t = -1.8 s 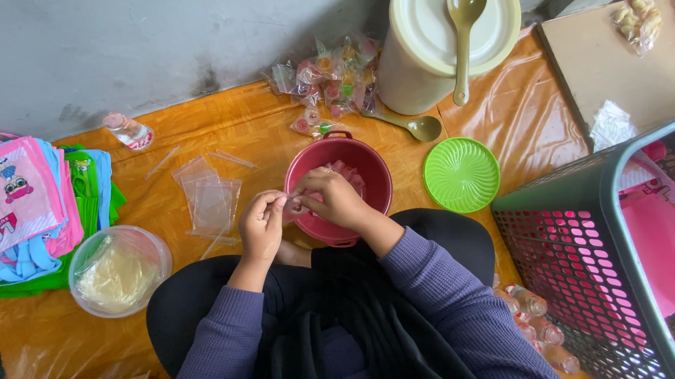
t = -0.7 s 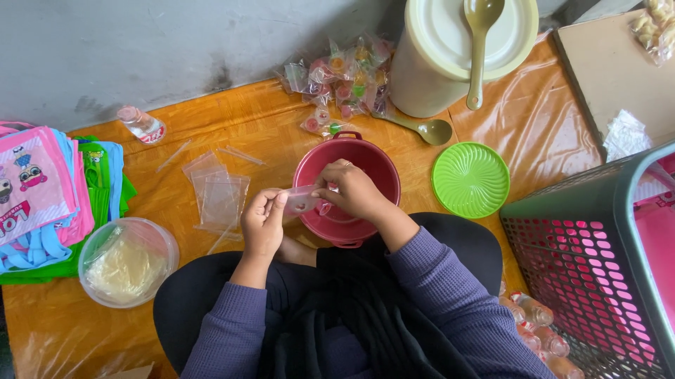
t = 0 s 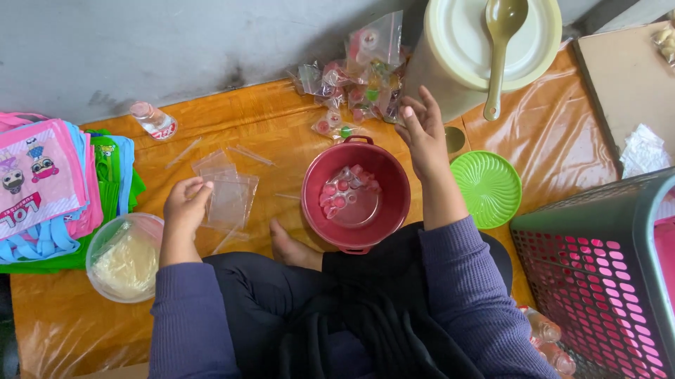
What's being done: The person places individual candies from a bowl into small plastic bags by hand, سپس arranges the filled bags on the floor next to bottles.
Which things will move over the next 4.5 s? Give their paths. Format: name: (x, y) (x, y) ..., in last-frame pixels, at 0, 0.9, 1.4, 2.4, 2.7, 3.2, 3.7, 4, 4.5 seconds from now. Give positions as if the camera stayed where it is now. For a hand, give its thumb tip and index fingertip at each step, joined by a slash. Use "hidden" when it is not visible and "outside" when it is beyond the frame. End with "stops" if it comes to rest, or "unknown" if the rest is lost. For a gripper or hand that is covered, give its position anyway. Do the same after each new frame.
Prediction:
small clear zip bag: (230, 201) (223, 196) (295, 217) (318, 230) (294, 211) (285, 202) (286, 202) (284, 201) (297, 207)
left hand: (211, 184)/(199, 179) (205, 206)/(206, 204) (281, 213)/(293, 204) (333, 245)/(310, 194) (305, 218)/(296, 198) (294, 210)/(287, 188) (299, 212)/(291, 189) (298, 213)/(291, 189) (315, 219)/(303, 189)
right hand: (407, 110)/(422, 89) (348, 163)/(343, 151) (306, 214)/(306, 184) (310, 212)/(310, 219) (333, 163)/(325, 166) (353, 181)/(349, 168) (348, 189)/(333, 177) (340, 192)/(330, 185) (324, 171)/(320, 165)

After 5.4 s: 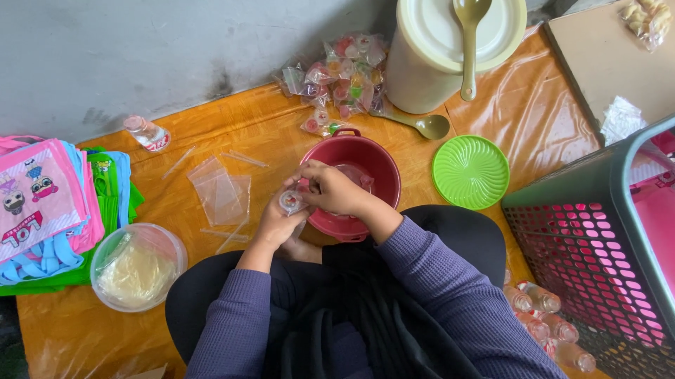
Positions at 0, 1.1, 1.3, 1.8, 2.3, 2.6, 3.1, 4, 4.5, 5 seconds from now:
small clear zip bag: (292, 202) (290, 201) (290, 200) (295, 202) (310, 225) (307, 203) (307, 198) (309, 202) (312, 207) (327, 50)
left hand: (314, 216)/(304, 187) (312, 209)/(299, 185) (310, 210)/(299, 187) (319, 214)/(306, 187) (323, 227)/(311, 202) (308, 197)/(305, 190) (296, 188)/(296, 182) (302, 196)/(302, 194) (292, 203)/(290, 199) (200, 192)/(182, 193)
right hand: (299, 197)/(287, 183) (343, 201)/(337, 196) (345, 213)/(338, 201) (311, 198)/(300, 178) (328, 221)/(321, 217) (317, 196)/(318, 185) (321, 186)/(321, 182) (310, 198)/(314, 194) (324, 196)/(329, 197) (367, 124)/(367, 105)

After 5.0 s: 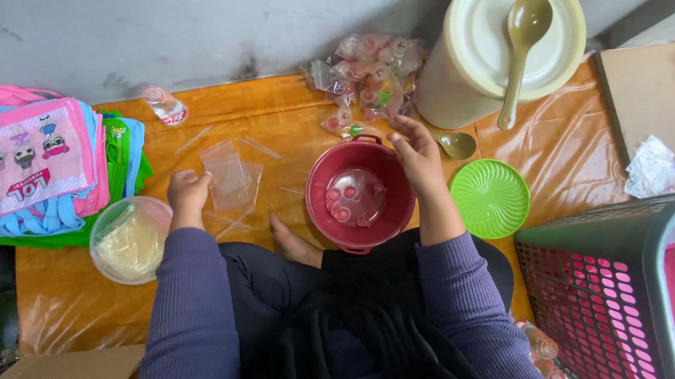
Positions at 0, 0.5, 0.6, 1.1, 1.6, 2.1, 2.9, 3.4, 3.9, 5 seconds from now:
small clear zip bag: (224, 174) (223, 164) (225, 162) (221, 165) (209, 162) (314, 212) (314, 192) (323, 210) (294, 193) (307, 200)
left hand: (210, 173)/(192, 172) (232, 198)/(220, 187) (244, 190)/(224, 185) (228, 195)/(221, 194) (208, 169)/(196, 168) (309, 205)/(301, 210) (304, 199)/(295, 186) (341, 240)/(317, 174) (314, 207)/(296, 175) (331, 218)/(316, 190)
right hand: (394, 137)/(397, 117) (358, 158)/(355, 145) (355, 160)/(351, 149) (351, 168)/(347, 158) (349, 180)/(347, 164) (320, 202)/(322, 184) (340, 191)/(338, 186) (326, 198)/(329, 205) (338, 217)/(340, 209) (322, 196)/(309, 173)

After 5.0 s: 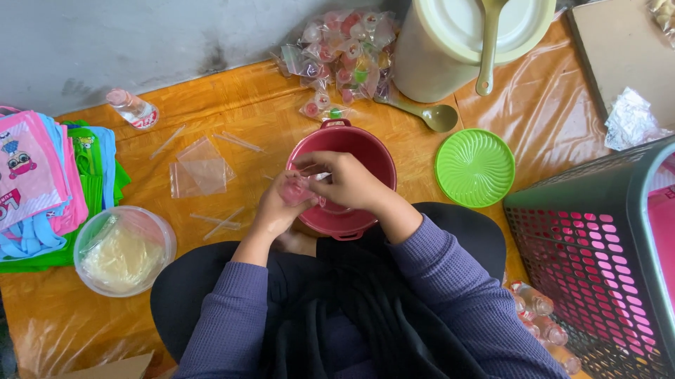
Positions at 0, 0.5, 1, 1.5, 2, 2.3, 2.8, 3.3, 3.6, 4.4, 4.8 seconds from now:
red plastic bowl: (341, 180) (341, 180) (326, 194) stops
small clear zip bag: (294, 189) (284, 191) (280, 188) (296, 189) (302, 182) (302, 179) (303, 189) (304, 190) (303, 195) (309, 196) (337, 78)
left hand: (321, 205)/(303, 179) (302, 190)/(285, 167) (296, 189)/(278, 163) (317, 205)/(305, 181) (293, 180)/(293, 175) (285, 175)/(286, 170) (295, 178)/(296, 177) (287, 179)/(289, 178) (294, 179)/(297, 176) (294, 186)/(295, 182) (262, 174)/(260, 165)
right hand: (309, 184)/(293, 162) (304, 210)/(313, 204) (320, 224)/(315, 209) (311, 204)/(290, 166) (317, 176)/(313, 155) (319, 164)/(321, 161) (305, 185)/(310, 179) (313, 183)/(314, 168) (304, 184)/(307, 178) (321, 180)/(336, 177) (362, 126)/(379, 97)

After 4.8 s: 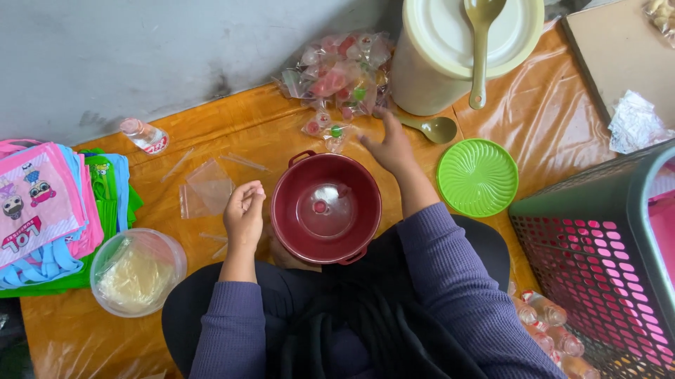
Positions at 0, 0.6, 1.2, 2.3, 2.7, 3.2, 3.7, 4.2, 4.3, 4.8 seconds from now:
red plastic bowl: (326, 208) (396, 207) outside outside outside stops
bunch of small bottles: hidden hidden outside outside outside (518, 378) outside (495, 228) (322, 173) (155, 145)
left hand: (261, 192)/(259, 184) (237, 192)/(240, 187) (240, 194)/(240, 189) (243, 196)/(243, 193) (251, 205)/(250, 201) (258, 220)/(256, 214) (249, 222)/(246, 214) (196, 203)/(179, 191) (208, 231)/(170, 207) (220, 228)/(170, 209)
right hand: (357, 142)/(373, 113) (451, 162)/(441, 151) outside outside outside (503, 375)/(518, 362) outside/(501, 372) (436, 226)/(440, 207) (333, 195)/(337, 162) (168, 160)/(144, 146)

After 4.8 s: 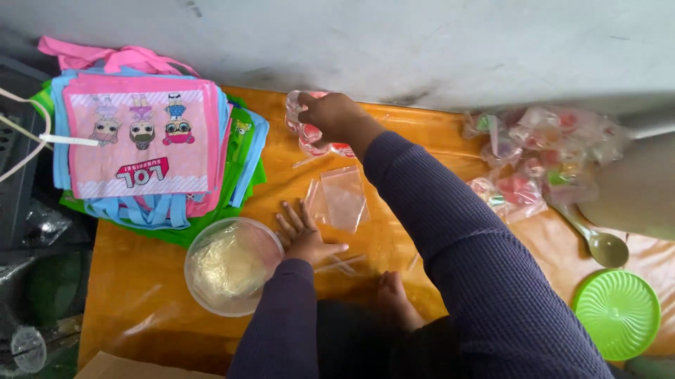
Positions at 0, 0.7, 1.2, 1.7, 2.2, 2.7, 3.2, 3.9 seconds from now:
bunch of small bottles: (316, 128) (285, 129) stops
small clear bottle with red label: outside outside outside outside outside outside outside (334, 140)
small clear bottle with red label: outside outside outside outside outside outside outside (388, 201)
left hand: (346, 249)/(298, 201) (343, 241)/(300, 202) (341, 237)/(297, 204) (346, 210)/(332, 197) (382, 287)/(374, 265) (394, 289)/(386, 263) outside/(547, 373) (313, 125)/(321, 124)
right hand: (321, 150)/(305, 124) (293, 152)/(320, 108) (381, 237)/(380, 209) outside outside outside outside (385, 187)/(372, 186)

